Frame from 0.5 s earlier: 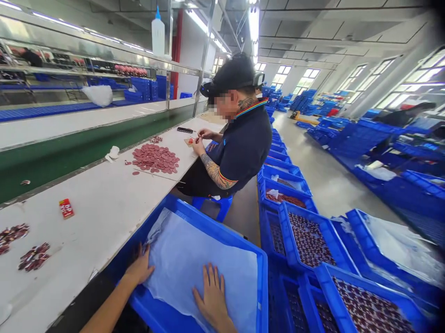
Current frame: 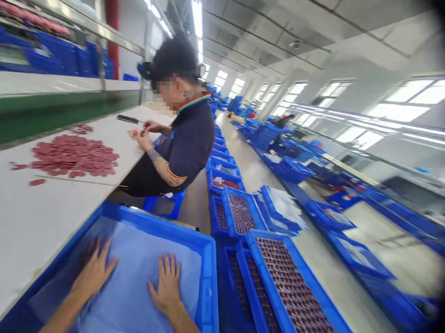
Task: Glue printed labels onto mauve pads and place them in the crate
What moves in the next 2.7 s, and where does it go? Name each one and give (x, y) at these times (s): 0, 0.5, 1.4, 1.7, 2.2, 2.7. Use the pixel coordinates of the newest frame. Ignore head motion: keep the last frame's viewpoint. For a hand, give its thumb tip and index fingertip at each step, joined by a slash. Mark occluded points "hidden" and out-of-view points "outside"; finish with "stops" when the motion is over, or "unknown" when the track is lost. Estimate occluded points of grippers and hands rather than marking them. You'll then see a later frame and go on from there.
white liner sheet: (132, 277) (130, 275) (140, 282) (145, 280) (145, 279) (141, 277)
left hand: (114, 257)/(109, 242) (110, 254)/(106, 240) (102, 253)/(99, 236) (100, 251)/(98, 236) (99, 251)/(97, 236) (104, 252)/(103, 236)
right hand: (147, 284)/(158, 257) (157, 281)/(173, 257) outside/(152, 299) outside/(137, 298) outside/(108, 322) (159, 274)/(166, 255)

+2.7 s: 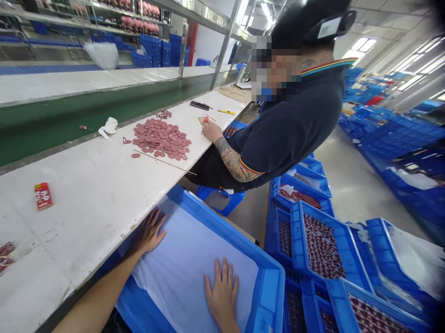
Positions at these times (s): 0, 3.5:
right hand: (207, 274)/(217, 259) outside

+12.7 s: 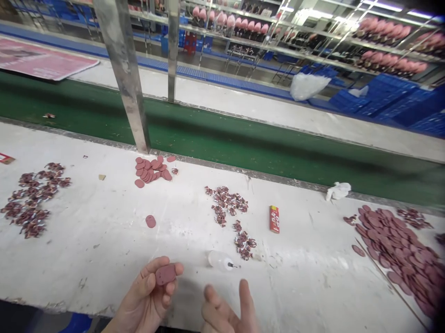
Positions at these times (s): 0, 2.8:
mauve oval pad: (165, 274) (175, 284)
left hand: (157, 273)/(165, 260) (173, 282)/(176, 270)
right hand: (241, 278)/(206, 291) (220, 265)/(197, 275)

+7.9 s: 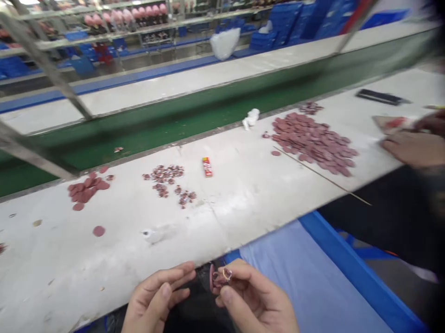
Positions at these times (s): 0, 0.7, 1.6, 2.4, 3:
white liner sheet: (302, 282) outside outside outside outside
mauve oval pad: (213, 278) outside outside stops
small shiny printed label: (225, 275) outside outside stops
left hand: (169, 280)/(180, 274) (258, 263)/(259, 247) (256, 244)/(250, 238) (267, 251)/(261, 251) (282, 280)/(274, 272)
right hand: (222, 281)/(219, 277) outside outside outside outside

